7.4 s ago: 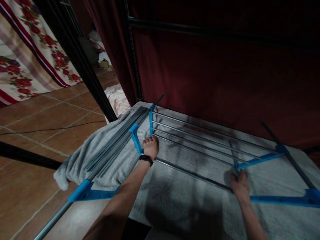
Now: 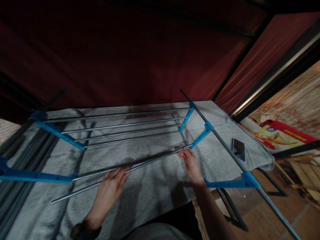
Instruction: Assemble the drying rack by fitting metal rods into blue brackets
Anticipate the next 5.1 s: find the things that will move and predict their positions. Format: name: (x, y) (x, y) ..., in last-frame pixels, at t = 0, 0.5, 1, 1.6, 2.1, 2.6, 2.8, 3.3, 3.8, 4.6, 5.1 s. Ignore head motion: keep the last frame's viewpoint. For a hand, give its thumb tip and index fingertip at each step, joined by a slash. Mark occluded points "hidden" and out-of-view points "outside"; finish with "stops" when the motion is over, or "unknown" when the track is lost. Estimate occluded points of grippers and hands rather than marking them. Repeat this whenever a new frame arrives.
metal drying rack frame with blue brackets: (139, 147) (139, 147) (139, 147) (138, 147) (138, 147) (136, 148) (133, 153) (133, 153) (135, 153) (131, 153) (130, 153)
gray metal rod: (127, 171) (128, 163) (125, 157) (122, 152) (122, 151) (117, 150) (133, 148) (133, 148) (138, 144) (131, 147) (130, 148)
left hand: (128, 174)/(130, 170) (124, 170)/(126, 162) (122, 164)/(125, 155) (114, 159)/(125, 147) (110, 158)/(125, 146) (112, 157)/(125, 146) (114, 157)/(124, 148) (109, 162)/(114, 150) (6, 188)/outside (12, 178)/(8, 165) (21, 176)/(6, 163)
right hand: (183, 149)/(185, 152) (192, 138)/(193, 139) (195, 136)/(196, 138) (207, 139)/(213, 131) (205, 138)/(210, 126) (204, 140)/(207, 131) (193, 153)/(198, 143) (162, 148)/(157, 140) (163, 147)/(158, 141) stops

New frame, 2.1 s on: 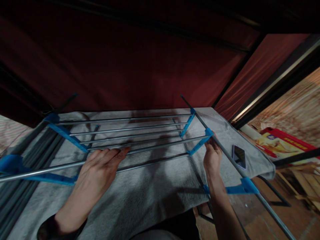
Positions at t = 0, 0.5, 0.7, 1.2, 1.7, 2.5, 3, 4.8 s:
metal drying rack frame with blue brackets: (141, 151) (139, 151) (136, 155) (136, 155) (137, 156) (134, 156) (133, 156) (129, 157)
gray metal rod: (127, 153) (121, 153) (133, 153) (134, 153) (139, 149) (129, 152) (129, 153) (124, 154)
left hand: (116, 160)/(130, 148) (118, 158)/(130, 149) (119, 159)/(129, 150) (114, 164)/(120, 152) (18, 185)/(5, 176) (25, 176)/(21, 163) (33, 174)/(20, 162) (12, 177)/(41, 165)
right hand: (206, 143)/(211, 132) (204, 146)/(208, 136) (194, 157)/(199, 148) (165, 151)/(159, 144) (166, 151)/(161, 145) (167, 149)/(163, 144) (167, 149)/(163, 145) (153, 152)/(152, 147)

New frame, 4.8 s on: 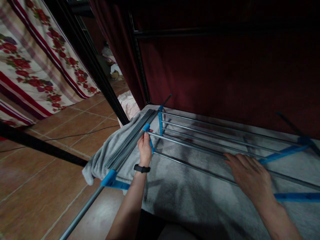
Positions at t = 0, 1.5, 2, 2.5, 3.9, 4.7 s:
metal drying rack frame with blue brackets: (199, 154) (202, 152) (194, 153) (192, 154) stops
left hand: (146, 133)/(151, 132) (186, 155)/(191, 154) (201, 148)/(204, 146) (202, 148)/(204, 148) stops
right hand: (226, 162)/(225, 156) (247, 176)/(246, 168) (253, 168)/(256, 164) unknown

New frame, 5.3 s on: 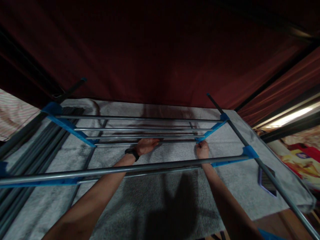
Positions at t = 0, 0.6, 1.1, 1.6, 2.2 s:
metal drying rack frame with blue brackets: (146, 155) (146, 155) (151, 155) stops

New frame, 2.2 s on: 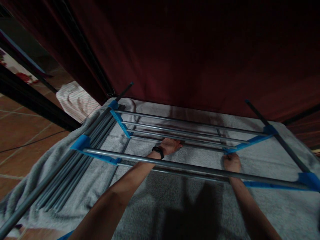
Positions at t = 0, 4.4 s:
left hand: (182, 147)/(179, 144) (103, 162)/(99, 155)

